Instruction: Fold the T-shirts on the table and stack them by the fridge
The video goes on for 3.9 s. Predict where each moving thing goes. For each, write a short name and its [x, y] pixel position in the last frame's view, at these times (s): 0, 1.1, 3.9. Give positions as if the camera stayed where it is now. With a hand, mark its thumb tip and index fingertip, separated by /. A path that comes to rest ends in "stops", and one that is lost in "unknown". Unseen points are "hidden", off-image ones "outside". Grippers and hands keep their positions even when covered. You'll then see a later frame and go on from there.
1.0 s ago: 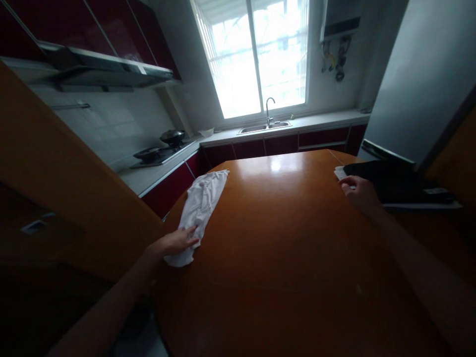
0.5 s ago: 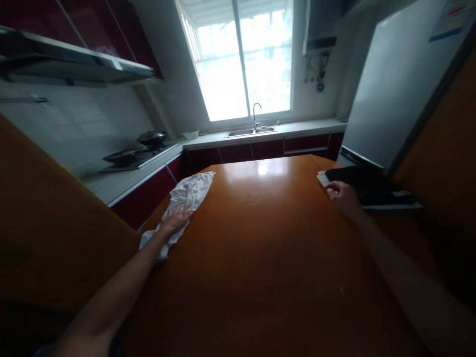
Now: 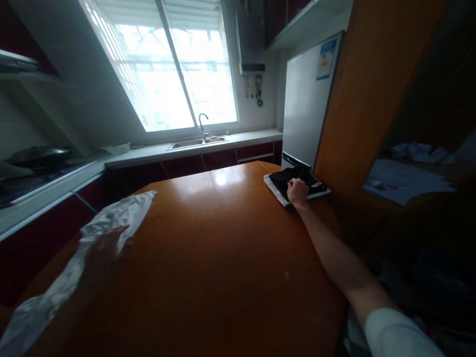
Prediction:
black T-shirt with white and yellow print: [295, 180] [223, 254] [85, 262]
left hand: [135, 242]/[142, 227] [200, 261]/[210, 265] [55, 272]/[47, 267]
right hand: [290, 183]/[289, 184] [239, 233]/[227, 216] [243, 219]/[241, 220]

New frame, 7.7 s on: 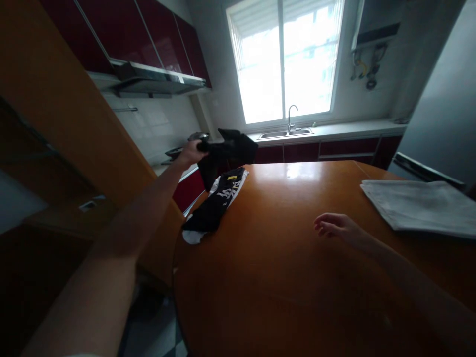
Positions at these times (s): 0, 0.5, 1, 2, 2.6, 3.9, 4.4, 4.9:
plain black T-shirt: [225, 154] [225, 194] [251, 175] stops
white T-shirt: [418, 206] [418, 206] [439, 203] [302, 247] [299, 255] hidden [223, 195] [223, 195]
left hand: [210, 150]/[207, 148] [222, 216]/[219, 207] [229, 202]/[227, 194] [276, 224]/[275, 216] [278, 244]/[272, 255] unknown
right hand: [319, 224]/[316, 225] [314, 227]/[312, 228] [393, 208]/[401, 208] [318, 228]/[310, 220] [314, 231]/[303, 205] [325, 216]/[322, 216] [321, 221]/[319, 223] [383, 208]/[388, 204]

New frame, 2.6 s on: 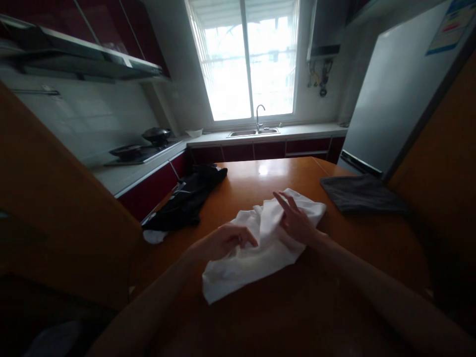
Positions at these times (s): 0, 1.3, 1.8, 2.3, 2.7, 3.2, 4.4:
white T-shirt: [262, 241] hidden [188, 196] stops
dark grey T-shirt: [362, 194] [362, 194] [362, 194] [361, 189] [357, 195] [284, 270] [275, 234]
right hand: [281, 222]/[271, 199] [290, 207]/[287, 208] [286, 213]/[286, 215] [333, 196]/[336, 192] [327, 192]/[328, 194] [285, 226]/[282, 216] [312, 190]/[306, 188]

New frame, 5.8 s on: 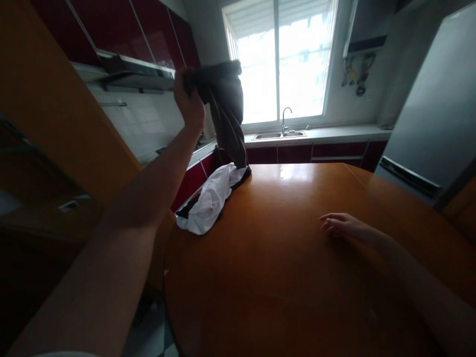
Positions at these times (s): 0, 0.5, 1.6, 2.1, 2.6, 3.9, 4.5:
dark grey T-shirt: [225, 107] hidden [231, 184] [231, 184] [231, 184] [240, 174] [286, 188]

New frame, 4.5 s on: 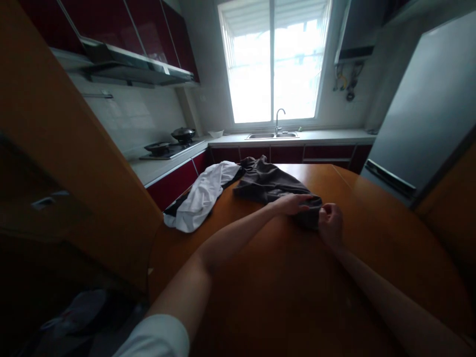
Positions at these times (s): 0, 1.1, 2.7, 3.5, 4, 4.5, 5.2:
dark grey T-shirt: [275, 186] [300, 204] [303, 213] [294, 216] [296, 227] [294, 224] [286, 228]
left hand: [308, 209]/[311, 200] [290, 241]/[296, 241] [252, 203]/[255, 199] [245, 221]/[249, 222] [261, 216]/[272, 204] [266, 210]/[275, 199] [279, 225]/[280, 212]
right hand: [321, 209]/[320, 207] [357, 211]/[350, 202] [291, 249]/[287, 246] [321, 266]/[310, 263] [345, 253]/[342, 240] [332, 260]/[334, 241] [336, 194]/[339, 187]

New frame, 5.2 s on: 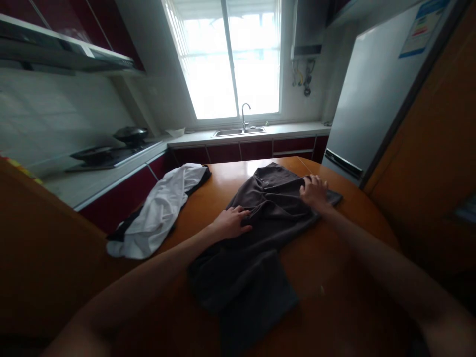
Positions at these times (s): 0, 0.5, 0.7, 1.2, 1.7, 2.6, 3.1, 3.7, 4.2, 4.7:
dark grey T-shirt: [259, 230] [260, 231] [260, 233] [302, 227] [302, 228] [280, 232] [289, 237] [273, 237] stops
left hand: [252, 227]/[252, 213] [241, 236]/[250, 215] [241, 232]/[249, 213] [288, 263]/[282, 231] [246, 227]/[249, 222] [216, 223]/[217, 215] [212, 228]/[215, 225] [185, 240]/[190, 234] [222, 239]/[221, 218] [159, 210]/[152, 200]
right hand: [302, 186]/[304, 179] [260, 250]/[263, 230] [262, 251]/[264, 230] [317, 233]/[304, 220] [292, 219]/[295, 222] [239, 281]/[228, 276] [337, 307]/[332, 297] [366, 254]/[356, 244] [368, 252]/[363, 236] [379, 243]/[373, 235]

